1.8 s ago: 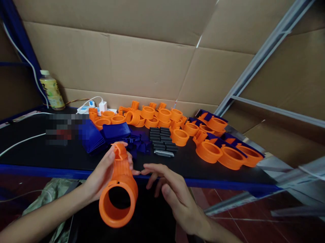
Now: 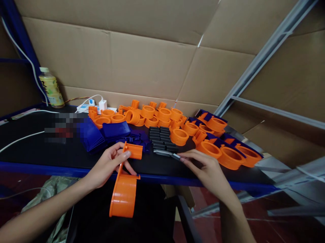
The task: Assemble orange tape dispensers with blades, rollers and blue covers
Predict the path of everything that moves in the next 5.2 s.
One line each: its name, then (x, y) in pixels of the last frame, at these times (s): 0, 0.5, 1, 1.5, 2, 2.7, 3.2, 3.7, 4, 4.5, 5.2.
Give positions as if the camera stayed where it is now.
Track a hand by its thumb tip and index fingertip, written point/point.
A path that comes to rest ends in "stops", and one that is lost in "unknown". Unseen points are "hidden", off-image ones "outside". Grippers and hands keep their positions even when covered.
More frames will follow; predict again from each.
serrated metal blade: (175, 157) (138, 148) (136, 149) (133, 144) (132, 143) (132, 143) (131, 142) (128, 142) stops
black roller: hidden hidden hidden hidden hidden hidden (162, 140) (130, 146) (127, 146) stops
left hand: (131, 151)/(131, 152) (136, 158)/(136, 154) (136, 159)/(139, 156) (129, 149)/(132, 149) (129, 149)/(132, 150) (129, 148)/(132, 149) (130, 147)/(132, 149) (132, 149)/(131, 148) (132, 149)/(132, 150) (131, 148)/(132, 148) (130, 152)/(132, 151)
right hand: (182, 159)/(178, 156) (145, 150)/(140, 147) (141, 152)/(137, 150) (136, 133)/(133, 126) (144, 134)/(141, 132) (162, 147)/(160, 144) (161, 142)/(159, 139) (135, 149)/(137, 145) (134, 149)/(130, 150) (138, 149)/(125, 147) (137, 151)/(126, 153)

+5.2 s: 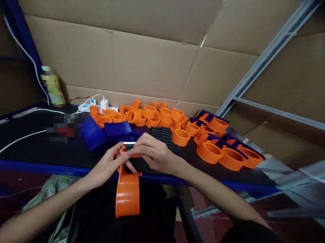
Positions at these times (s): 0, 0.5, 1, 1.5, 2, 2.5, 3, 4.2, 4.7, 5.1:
orange tape dispenser body: (127, 186) (123, 187) (112, 189) (116, 185) (119, 181) (119, 180) (123, 184) (132, 179) (120, 193) (115, 191)
serrated metal blade: (129, 143) (127, 142) (124, 142) (123, 140) (119, 139) (119, 139) (118, 141) hidden (118, 144) hidden
black roller: (128, 147) (126, 146) (126, 148) (126, 145) (121, 143) (123, 142) (118, 146) hidden hidden hidden
small blue triangular cap: hidden hidden hidden hidden (134, 134) (131, 141) (130, 145) hidden (108, 156) (116, 154)
left hand: (132, 152)/(134, 151) (129, 150)/(132, 148) (123, 144)/(127, 152) (123, 143)/(128, 148) (125, 142)/(127, 142) (123, 141)/(126, 145) (127, 147)/(127, 146) (109, 152)/(123, 140) (105, 150)/(129, 142) (117, 145)/(135, 155)
right hand: (139, 152)/(129, 154) (141, 153)/(131, 156) (132, 129)/(131, 128) (138, 136)/(134, 130) (137, 137)/(133, 131) (130, 153)/(129, 138) (133, 156)/(128, 142) (138, 171)/(136, 171) (133, 126)/(130, 125) (119, 122)/(118, 121)

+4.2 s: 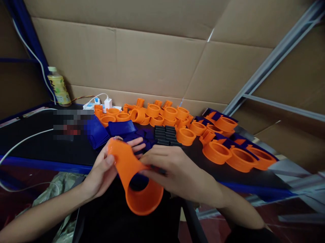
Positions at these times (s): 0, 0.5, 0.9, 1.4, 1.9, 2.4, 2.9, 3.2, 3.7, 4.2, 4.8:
orange tape dispenser body: (136, 178) (122, 191) (117, 188) (135, 165) (138, 167) (138, 169) (136, 174) (131, 180) (126, 178) (138, 182) (153, 183)
serrated metal blade: hidden (122, 143) hidden hidden hidden hidden hidden (118, 155) (119, 174) hidden hidden
small blue triangular cap: hidden (112, 154) (120, 152) (120, 142) (121, 145) (122, 149) (119, 155) (121, 171) (123, 196) (121, 159) (135, 155)
blue cover plate: hidden (121, 127) (121, 127) (136, 117) (143, 143) (139, 148) (138, 155) (143, 175) (143, 185) (143, 165) (157, 166)
left hand: (114, 151)/(127, 139) (110, 149)/(133, 141) (121, 144)/(139, 154) (122, 143)/(125, 134) (124, 147)/(124, 136) (127, 152)/(124, 138) (130, 154)/(124, 137) (134, 175)/(129, 141) (136, 210)/(137, 158) (131, 158)/(129, 145) (138, 162)/(140, 144)
right hand: (142, 170)/(140, 171) (137, 125)/(134, 124) (123, 121)/(122, 120) (146, 117)/(145, 116) (159, 149)/(156, 146) (161, 155)/(156, 157) (155, 166)/(150, 167) (144, 165)/(141, 153) (144, 174)/(149, 169) (148, 194)/(146, 168) (163, 178)/(158, 159)

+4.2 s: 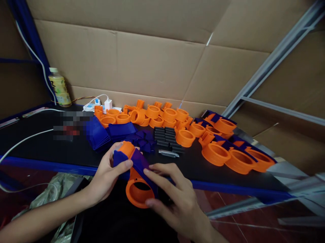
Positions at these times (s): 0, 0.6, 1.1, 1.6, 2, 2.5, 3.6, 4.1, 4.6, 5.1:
orange tape dispenser body: (138, 182) (152, 183) (179, 171) (273, 150) (266, 152) (255, 149) stops
orange tape dispenser body: (214, 152) (214, 152) (214, 152) (214, 152) (214, 152) (214, 152) (210, 148) (162, 195) (127, 199) (118, 199)
serrated metal blade: hidden hidden (155, 136) (240, 133) hidden hidden hidden hidden hidden hidden
small blue triangular cap: (120, 160) (135, 156) (168, 141) (253, 128) (250, 137) hidden hidden hidden hidden hidden
blue cover plate: (142, 166) (156, 167) (185, 151) (274, 134) (266, 140) (245, 136) (249, 137) stops
left hand: (130, 159)/(129, 146) (137, 163)/(139, 145) (138, 166)/(148, 151) (141, 168)/(152, 166) (143, 169)/(152, 174) (145, 172)/(152, 178) (146, 175)/(153, 181) (140, 170)/(153, 157) (131, 155)/(147, 162) (133, 156)/(143, 162)
right hand: (147, 195)/(146, 169) (162, 179)/(157, 161) (190, 162)/(188, 150) (282, 143)/(299, 140) (267, 142)/(275, 140) (254, 139)/(258, 136) (216, 155)/(210, 147) (188, 218)/(182, 201) (177, 157)/(172, 152) (184, 159)/(179, 158)

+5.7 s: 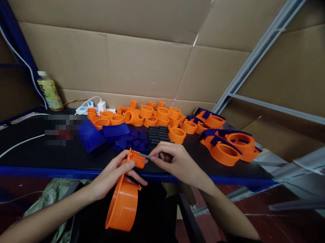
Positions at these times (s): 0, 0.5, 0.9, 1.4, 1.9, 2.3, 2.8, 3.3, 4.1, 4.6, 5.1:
orange tape dispenser body: (124, 196) (123, 196) (120, 196) (122, 194) (133, 193) (132, 195) (127, 194) (118, 198) (115, 191) stops
serrated metal blade: (143, 155) (136, 152) (135, 152) (135, 152) (133, 150) (131, 150) (124, 148) (122, 147) (116, 143) stops
black roller: hidden hidden hidden (158, 141) (139, 157) (135, 155) (122, 154) (125, 152) (120, 148) (123, 150) (123, 147)
small blue triangular cap: hidden hidden hidden hidden hidden hidden hidden hidden (142, 156) (144, 144) (135, 150)
left hand: (136, 160)/(140, 157) (131, 157)/(138, 154) (131, 156)/(139, 154) (132, 156)/(139, 154) (135, 160)/(137, 148) (134, 162)/(136, 152) (127, 157)/(131, 152) (122, 151)/(137, 169) (117, 145)/(128, 159) (119, 146)/(134, 154) (121, 147)/(131, 151)
right hand: (152, 157)/(150, 158) (142, 154)/(138, 150) (160, 139)/(159, 138) (161, 142)/(159, 139) (148, 161)/(141, 154) (141, 158)/(138, 151) (140, 175)/(127, 168) (145, 163)/(128, 151) (144, 161)/(140, 152) (146, 145)/(143, 142) (134, 154)/(131, 145)

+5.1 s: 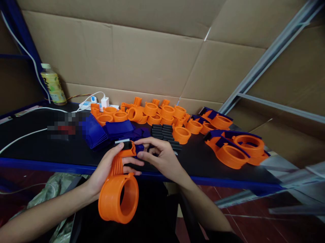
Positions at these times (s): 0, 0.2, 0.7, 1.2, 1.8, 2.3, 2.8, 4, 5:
orange tape dispenser body: (119, 190) (120, 191) (120, 195) (116, 200) (127, 202) (122, 197) (125, 180) (127, 182) (142, 169)
serrated metal blade: (122, 140) (124, 142) (128, 146) (129, 149) (131, 148) (131, 157) (131, 153) hidden hidden
black roller: (127, 145) (129, 147) (131, 151) (128, 154) (130, 154) (131, 162) (134, 156) hidden hidden
small blue triangular cap: (140, 148) (141, 150) (139, 154) (138, 158) (141, 156) (141, 153) (133, 143) (116, 146) (117, 145)
blue cover plate: hidden hidden hidden hidden hidden (120, 127) (120, 127) (118, 128) (137, 140)
left hand: (125, 144)/(135, 149) (125, 145)/(136, 151) (131, 150)/(133, 153) (134, 159)/(133, 157) (130, 163)/(137, 154) (118, 160)/(137, 144) (129, 165)/(128, 139) (118, 149)/(134, 146) (121, 147)/(124, 142)
right hand: (138, 153)/(135, 143) (141, 156)/(136, 141) (142, 161)/(139, 147) (139, 167)/(143, 160) (144, 167)/(141, 157) (157, 170)/(150, 162) (131, 185)/(134, 183) (120, 120)/(119, 121) (150, 142)/(146, 141)

